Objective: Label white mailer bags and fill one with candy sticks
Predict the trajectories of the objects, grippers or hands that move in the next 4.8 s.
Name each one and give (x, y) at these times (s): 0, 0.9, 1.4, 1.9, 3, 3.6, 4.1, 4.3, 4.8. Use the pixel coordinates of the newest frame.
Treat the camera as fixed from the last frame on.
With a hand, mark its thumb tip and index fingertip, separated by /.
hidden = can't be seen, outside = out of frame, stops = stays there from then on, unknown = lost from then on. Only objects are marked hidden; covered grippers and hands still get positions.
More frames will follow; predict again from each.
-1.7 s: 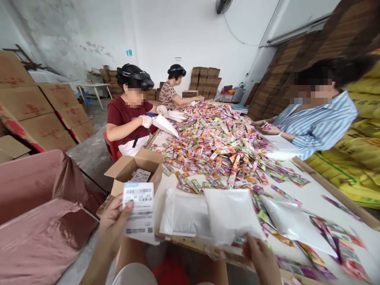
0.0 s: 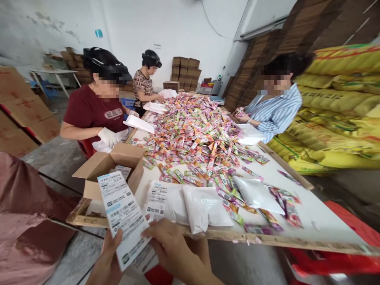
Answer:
strip of shipping labels: (123, 218) (116, 216) (113, 215) (123, 222) (92, 222) (110, 197) (133, 189) (137, 201) (110, 222)
white mailer bag: (258, 195) (260, 195) (200, 184) (175, 208) stops
white mailer bag: hidden hidden hidden (191, 174) (192, 173) (215, 197) (209, 215) stops
right hand: (150, 241)/(140, 243) (236, 199)/(243, 183) (203, 201)/(200, 200) (147, 240)/(136, 238) (204, 176)/(208, 177) (206, 155)/(207, 163) (149, 234)/(133, 224) (147, 253)/(130, 264) (199, 197)/(199, 188)

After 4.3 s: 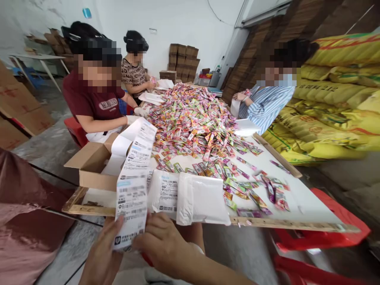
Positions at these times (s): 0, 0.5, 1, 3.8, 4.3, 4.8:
strip of shipping labels: (134, 190) (110, 210) (115, 197) hidden (97, 207) (69, 206)
left hand: (123, 217)/(129, 207) (108, 218)/(110, 209) (112, 218)/(117, 208) unknown
right hand: (143, 236)/(126, 247) (195, 185)/(195, 176) (170, 181)/(180, 175) (138, 212)/(138, 195) (122, 179)/(120, 169) (92, 174)/(96, 178)

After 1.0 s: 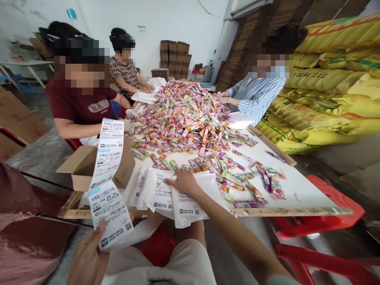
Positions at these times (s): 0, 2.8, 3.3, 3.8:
strip of shipping labels: (109, 198) hidden (91, 209) (61, 211)
right hand: (166, 178)/(176, 171) (133, 211)/(132, 194) (114, 179)/(110, 169) (84, 177)/(89, 181)

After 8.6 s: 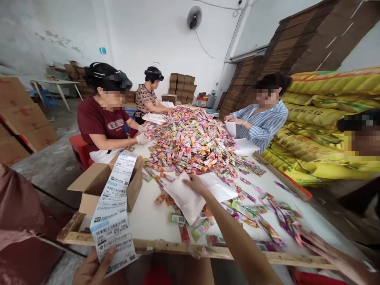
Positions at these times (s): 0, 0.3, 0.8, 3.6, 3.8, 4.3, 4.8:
strip of shipping labels: (113, 218) (116, 220) (116, 229) (105, 220) (103, 224) (106, 223) (96, 223)
white mailer bag: (185, 198) (189, 211) (185, 214) stops
white mailer bag: (218, 188) (218, 188) (218, 188) (210, 186) (213, 188) (144, 146) (105, 179)
left hand: (113, 242)/(114, 235) (114, 239)/(118, 229) (112, 242)/(131, 237) (110, 224)/(106, 222) (109, 225)/(107, 224) (105, 222)/(110, 221) (94, 223)/(94, 217)
right hand: (185, 178)/(188, 180) (205, 210)/(209, 231) (135, 276)/(124, 280) (203, 182)/(221, 178) (213, 178)/(222, 181) (158, 124)/(153, 132) (102, 162)/(110, 160)

